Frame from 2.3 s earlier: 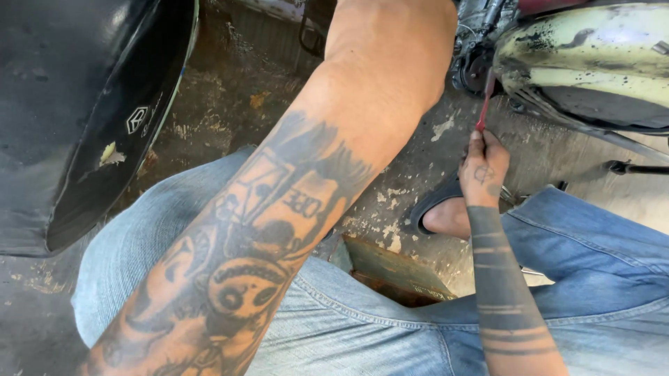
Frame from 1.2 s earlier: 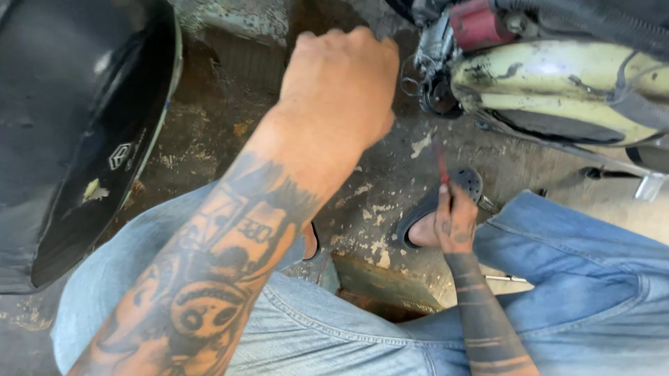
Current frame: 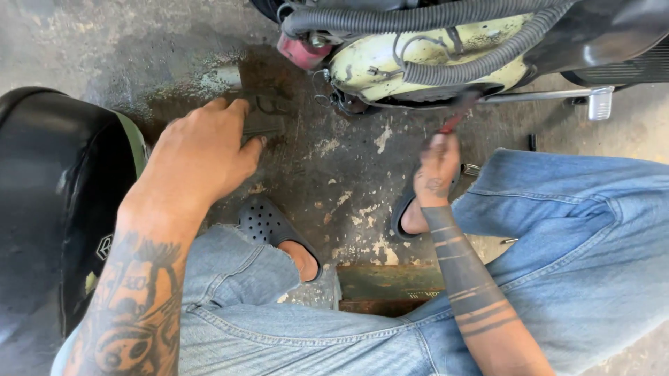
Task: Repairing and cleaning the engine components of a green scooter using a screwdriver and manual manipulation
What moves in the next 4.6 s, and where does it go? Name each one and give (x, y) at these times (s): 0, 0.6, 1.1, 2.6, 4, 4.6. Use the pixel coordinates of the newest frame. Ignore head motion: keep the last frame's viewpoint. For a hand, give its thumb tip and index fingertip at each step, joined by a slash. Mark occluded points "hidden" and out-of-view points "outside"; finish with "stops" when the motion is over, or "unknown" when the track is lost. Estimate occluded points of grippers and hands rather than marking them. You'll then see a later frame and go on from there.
red-handled brush: (454, 119) (444, 118) (403, 116) (419, 119) (453, 104) (460, 119)
left hand: (251, 142)/(235, 119) (260, 141)/(244, 116) (269, 146)/(258, 119) (356, 161)/(372, 134) (351, 162)/(364, 133) (345, 170)/(359, 133)
right hand: (431, 139)/(424, 139) (430, 135)/(423, 140) (417, 133)/(415, 128) (427, 135)/(421, 135) (458, 124)/(453, 131) (460, 141)/(447, 145)

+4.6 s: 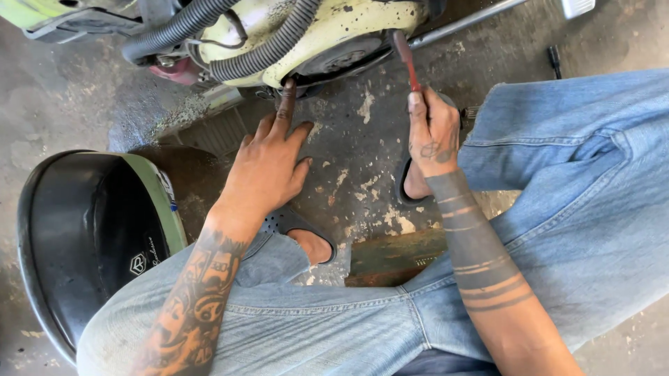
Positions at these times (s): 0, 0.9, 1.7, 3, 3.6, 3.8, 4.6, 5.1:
red-handled brush: (411, 71) (387, 86) (358, 83) (334, 90) (354, 101) (419, 63) (399, 31) outside
left hand: (302, 163)/(305, 123) (301, 162)/(301, 125) (298, 158)/(296, 121) (261, 166)/(253, 132) (259, 169)/(251, 134) (257, 166)/(248, 128) (256, 164)/(251, 130) (254, 162)/(260, 128)
right hand: (414, 97)/(410, 103) (393, 103)/(390, 112) (362, 102)/(372, 113) (338, 114)/(351, 131) (368, 115)/(365, 128) (419, 83)/(394, 94) (425, 43)/(414, 62) (447, 32)/(446, 29)

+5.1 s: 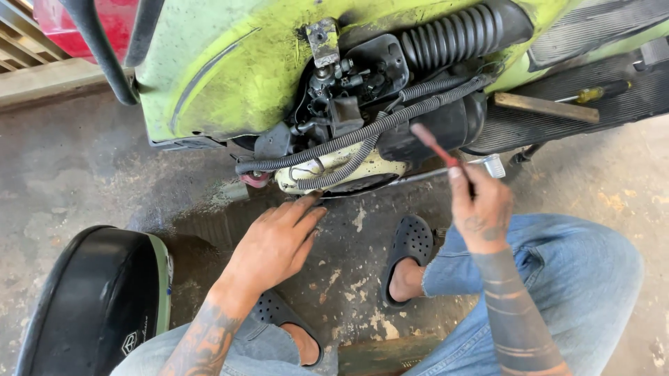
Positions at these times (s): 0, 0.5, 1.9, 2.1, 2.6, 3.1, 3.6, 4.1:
red-handled brush: (442, 154) (441, 164) (384, 112) (383, 107) (399, 114) (383, 114) (387, 118) (385, 123)
left hand: (315, 233)/(323, 210) (344, 189)/(343, 150) (280, 181)/(274, 145) (272, 178)/(267, 144) (274, 180)/(271, 148) (273, 183)/(272, 151) (275, 184)/(274, 151) (271, 202)/(281, 153)
right hand: (447, 174)/(445, 172) (457, 189)/(456, 176) (416, 106)/(414, 101) (412, 105)/(413, 102) (421, 102)/(419, 99) (415, 102)/(413, 97) (414, 105)/(413, 96) (407, 108)/(405, 93)

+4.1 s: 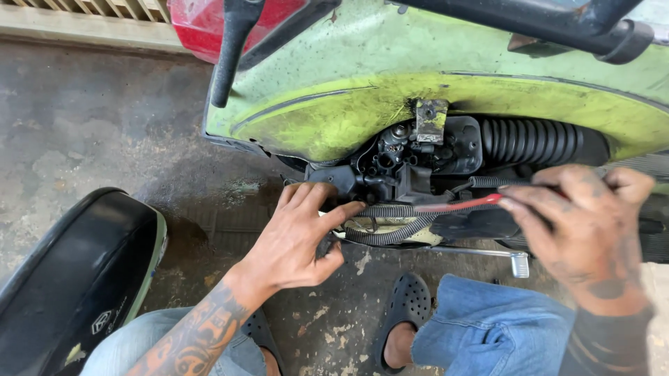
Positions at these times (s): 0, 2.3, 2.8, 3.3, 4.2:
red-handled brush: (468, 204) (412, 220) (420, 280) (444, 254) (421, 276)
left hand: (335, 249)/(358, 203) (321, 254)/(358, 206) (340, 252)/(359, 200) (369, 239)/(371, 201) (374, 239)/(375, 199)
right hand: (496, 199)/(500, 184) (479, 279)/(471, 260) (457, 306)/(446, 283) (464, 277)/(464, 264) (427, 286)/(424, 284)

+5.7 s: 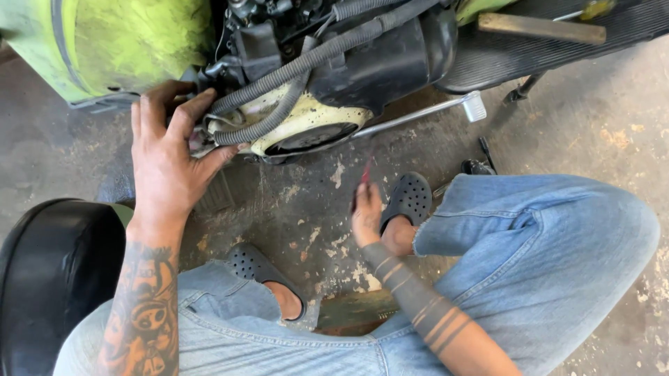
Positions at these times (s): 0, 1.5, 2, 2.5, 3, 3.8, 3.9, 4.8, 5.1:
red-handled brush: (366, 174) (330, 186) (322, 187) (326, 186) (364, 162) (351, 172) (370, 183) (319, 177) (315, 172)
left hand: (232, 150)/(209, 93) (238, 149)/(213, 96) (240, 145)/(210, 95) (240, 147)/(213, 93) (243, 148)/(220, 93) (244, 149)/(218, 97) (244, 150)/(218, 96) (249, 150)/(210, 98) (244, 148)/(207, 93)
right hand: (360, 188)/(356, 188) (327, 188)/(321, 192) (324, 195)/(324, 194) (326, 190)/(321, 193) (364, 179)/(361, 173) (356, 189)/(355, 184) (364, 194)/(361, 192) (324, 190)/(319, 195) (323, 191)/(320, 194)

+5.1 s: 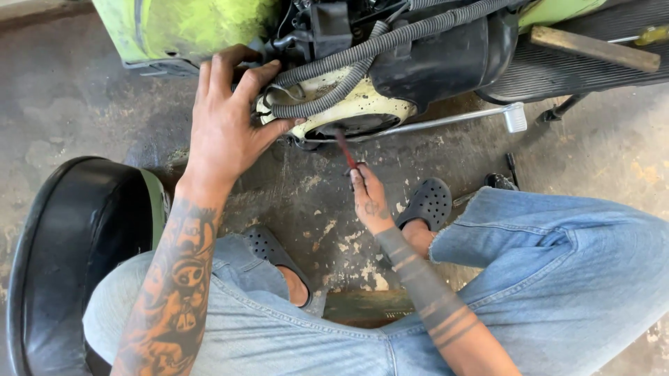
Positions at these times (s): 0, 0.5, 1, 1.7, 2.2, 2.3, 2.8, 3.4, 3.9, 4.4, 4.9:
red-handled brush: (349, 158) (360, 167) (348, 154) (333, 166) (348, 161) (364, 169) (353, 161) (334, 145) (341, 147) (353, 140) (348, 137)
left hand: (295, 120)/(272, 60) (293, 114)/(267, 53) (293, 115)/(267, 59) (292, 120)/(266, 64) (275, 130)/(252, 56) (269, 129)/(242, 49) (209, 147)/(181, 71) (213, 166)/(188, 125) (221, 166)/(201, 134) stops
right hand: (355, 177)/(350, 180) (367, 182)/(363, 182) (357, 176)/(353, 173) (346, 182)/(344, 180) (360, 176)/(360, 175) (374, 180)/(374, 180) (359, 174)/(365, 178) (341, 164)/(344, 166) (353, 167)/(355, 169) (349, 161)/(351, 162) (349, 160)/(349, 163)

